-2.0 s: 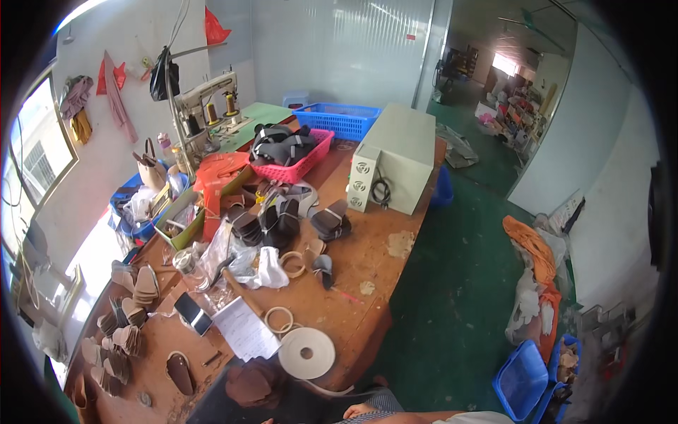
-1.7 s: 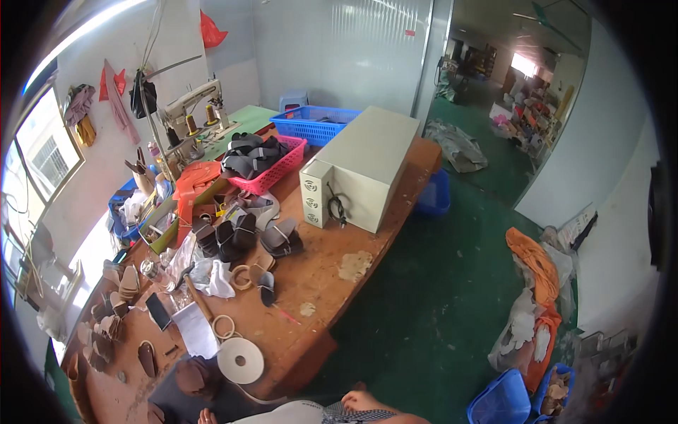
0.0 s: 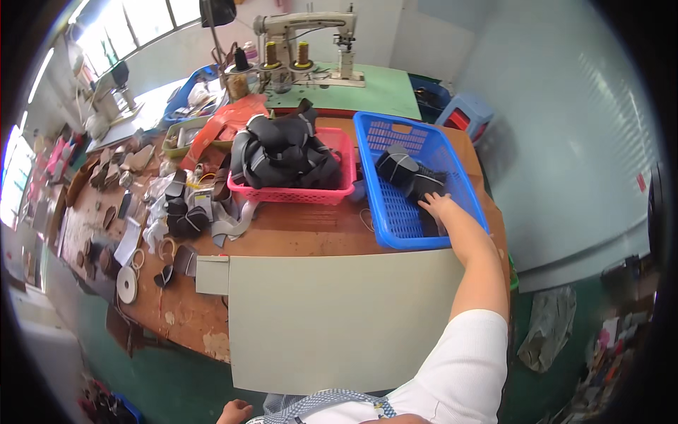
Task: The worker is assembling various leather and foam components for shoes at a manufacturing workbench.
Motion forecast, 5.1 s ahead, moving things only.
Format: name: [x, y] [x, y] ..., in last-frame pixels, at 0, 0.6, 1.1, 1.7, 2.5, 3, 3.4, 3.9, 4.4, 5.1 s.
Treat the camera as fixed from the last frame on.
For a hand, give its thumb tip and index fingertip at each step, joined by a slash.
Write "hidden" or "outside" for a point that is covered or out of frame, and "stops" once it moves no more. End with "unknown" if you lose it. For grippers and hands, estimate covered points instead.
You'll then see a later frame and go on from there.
bundle of grey foam shoe pieces: [426, 185] [414, 179] [291, 256] [139, 333] [140, 305] [135, 300] stops
bundle of grey foam shoe pieces: [396, 165] [396, 165] [396, 165] [396, 165] [396, 165] [396, 165] [392, 166] [392, 170] [380, 142] [176, 357]
bundle of grey foam shoe pieces: hidden hidden hidden hidden hidden [421, 189] [421, 189] [421, 189] [421, 189] [436, 185]
left hand: [250, 407]/[244, 406] [195, 366]/[192, 363] [207, 309]/[263, 304] [152, 352]/[135, 329] [139, 314]/[137, 305] [151, 309]/[145, 317] [169, 368]/[161, 367] [170, 345]/[156, 335] [294, 271]/[270, 224] [152, 379]/[152, 360]
right hand: [442, 234]/[417, 199] [429, 168]/[417, 158] [334, 245]/[298, 203] [155, 348]/[151, 316] [180, 343]/[173, 318] [422, 208]/[425, 193] [401, 174]/[414, 153] [387, 170]/[409, 158] [404, 142]/[388, 142] [421, 186]/[443, 173]

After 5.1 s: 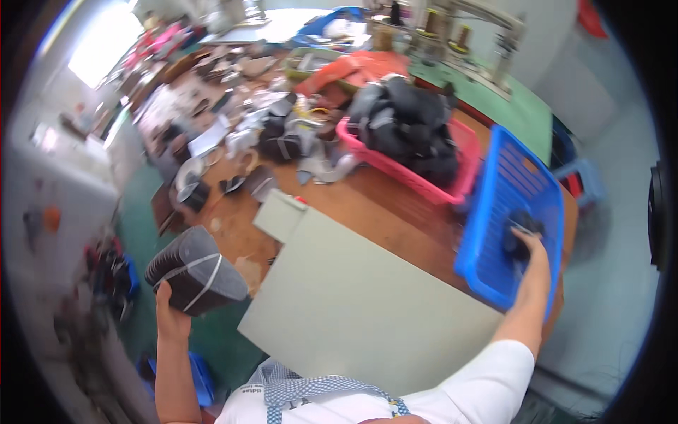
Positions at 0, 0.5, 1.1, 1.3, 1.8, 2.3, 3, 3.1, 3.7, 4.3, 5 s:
bundle of grey foam shoe pieces: [197, 271] [170, 293] [178, 282] [175, 286] [178, 289] [180, 291] [188, 285] [188, 285] [175, 280] [154, 219] [224, 172]
bundle of grey foam shoe pieces: [521, 235] [513, 230] [510, 199] [508, 194] [502, 202] [509, 194] [517, 225] [517, 233] [347, 193] [220, 203] [223, 214]
left hand: [161, 285]/[172, 264] [142, 297]/[155, 282] [152, 287]/[165, 273] [153, 289]/[164, 276] unknown
right hand: [509, 229]/[533, 227] [517, 225]/[520, 228] [507, 204]/[510, 208] [503, 210]/[531, 195] [509, 218]/[519, 214] [503, 212]/[516, 204] [521, 211]/[528, 207] [526, 217]/[531, 214] [354, 167]/[351, 128] [218, 213]/[217, 203] [184, 210]/[202, 192]

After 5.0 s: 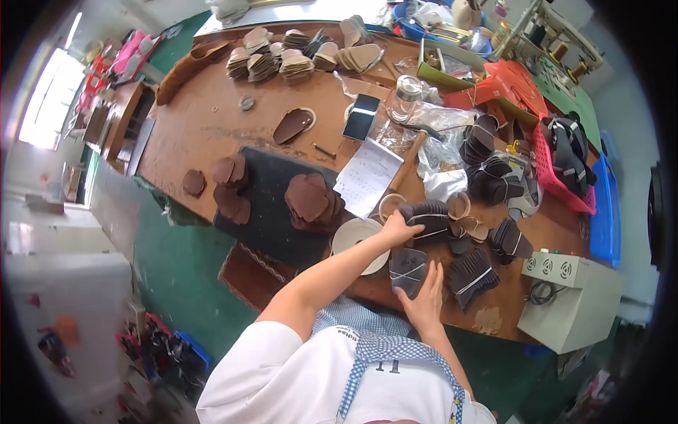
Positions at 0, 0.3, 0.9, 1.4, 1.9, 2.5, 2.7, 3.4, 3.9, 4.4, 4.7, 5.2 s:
bundle of grey foam shoe pieces: [407, 271] [411, 269] [412, 265] [412, 265] [421, 273] [411, 305] [336, 251] [273, 231] [276, 237] [266, 236] [295, 224] [287, 217]
stack of brown leather pieces: [312, 200] [318, 199] [316, 221] [309, 162] [325, 146] [316, 148] stops
pale rubber band: hidden hidden hidden hidden hidden [415, 303] [349, 247] [289, 229] [285, 248] [248, 179] [252, 157] [260, 125]
left hand: [420, 227]/[399, 211] [343, 214]/[352, 184] [301, 233]/[313, 210] [309, 158]/[311, 160] [326, 143]/[330, 143] [293, 165]/[292, 140] [275, 219]/[281, 207] [275, 234]/[265, 220] [267, 250]/[257, 241] [246, 199]/[240, 198] [243, 135]/[238, 132] [240, 176]/[247, 150]
right hand: [400, 291]/[434, 263] [392, 280]/[437, 260] [398, 272]/[439, 261] [399, 272]/[441, 262] [408, 280]/[449, 274] [408, 306]/[434, 307] [359, 272]/[365, 250] [296, 228]/[311, 213] [302, 253]/[286, 216] [281, 257]/[290, 220] [300, 244]/[329, 217] [292, 227]/[296, 197]

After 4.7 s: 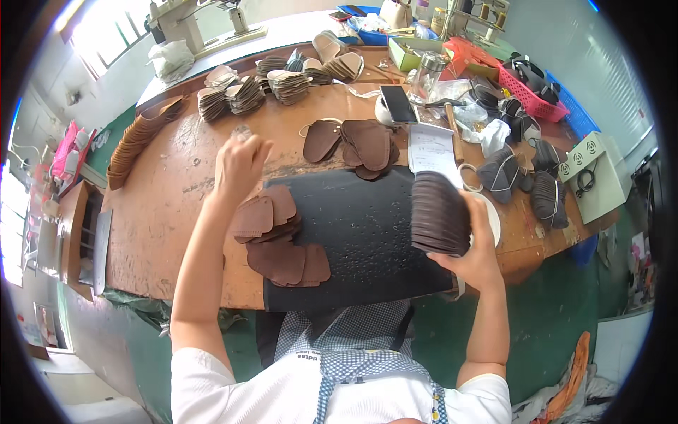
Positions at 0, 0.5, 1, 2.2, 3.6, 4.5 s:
bundle of grey foam shoe pieces: [440, 215] [399, 229] [397, 244] stops
stack of brown leather pieces: [265, 214] [272, 215] [267, 226] [319, 238] [289, 204] [294, 204]
thin stack of brown leather pieces: [288, 263] [288, 263] [289, 270] hidden [276, 242] [276, 242]
small pile of brown leather pieces: [203, 262] [203, 262] [203, 262] [203, 262] [235, 244] [241, 247]
pale rubber band: [287, 189] [272, 155] stops
left hand: [273, 154]/[262, 153] [271, 229]/[260, 197] [265, 238]/[258, 218] [266, 264]/[261, 249] [218, 255]/[215, 245] [245, 260]/[238, 252]
right hand: [431, 255]/[460, 191] [385, 256]/[385, 208] [312, 269]/[326, 239] [331, 251]/[323, 237] [275, 216]/[288, 195] [255, 235]/[255, 228]

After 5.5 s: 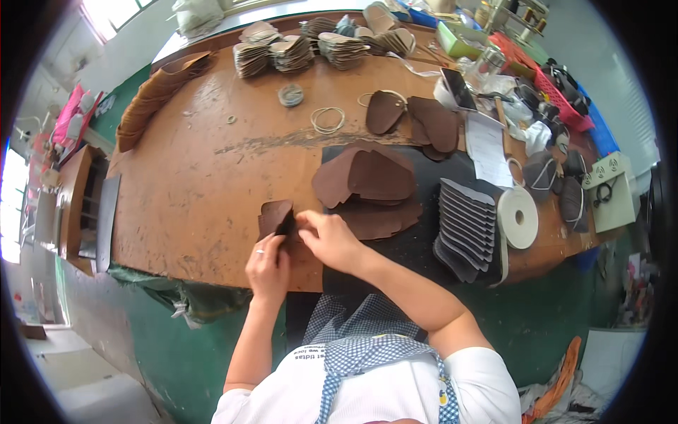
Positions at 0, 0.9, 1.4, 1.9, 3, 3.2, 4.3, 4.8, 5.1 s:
thin stack of brown leather pieces: [376, 218] [392, 221] hidden hidden hidden hidden hidden hidden hidden
small pile of brown leather pieces: [275, 220] [236, 218] stops
brown leather piece: hidden [383, 220] [382, 220] [358, 270] [353, 245] [303, 229] [214, 209] stops
left hand: [277, 245]/[277, 235] [307, 225]/[316, 211] [331, 305]/[313, 298] [270, 306]/[264, 306] [369, 269]/[357, 251] [293, 241]/[294, 233] [285, 224]/[275, 219] [379, 251]/[366, 240] [378, 252]/[365, 242]
right hand: [306, 228]/[303, 220] [400, 217]/[416, 205] [402, 224]/[415, 201] [383, 264]/[377, 240] [370, 229]/[364, 222] [381, 202]/[388, 188] [351, 172]/[368, 159] [368, 262]/[381, 239] [383, 254]/[397, 214]

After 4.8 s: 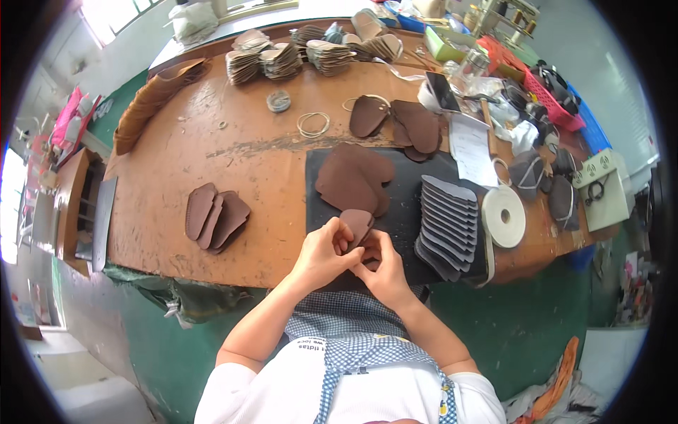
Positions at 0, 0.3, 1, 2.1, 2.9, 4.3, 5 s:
brown leather piece: [355, 226] [354, 228] [316, 225] [244, 209] hidden hidden hidden
brown leather piece: hidden hidden [347, 258] [347, 258] [347, 258] [317, 224] [232, 224]
brown leather piece: hidden hidden hidden [372, 186] [327, 206] hidden hidden
left hand: [359, 251]/[346, 240] [358, 252]/[345, 243] [324, 254]/[320, 246] [229, 234]/[229, 236] [235, 242]/[236, 245] [327, 235]/[325, 230] [258, 230]/[255, 232]
right hand: [348, 261]/[360, 239] [363, 254]/[375, 214] [342, 240]/[337, 224] [375, 204]/[377, 203] [360, 209]/[360, 199] [341, 252]/[341, 226] [393, 201]/[395, 192]

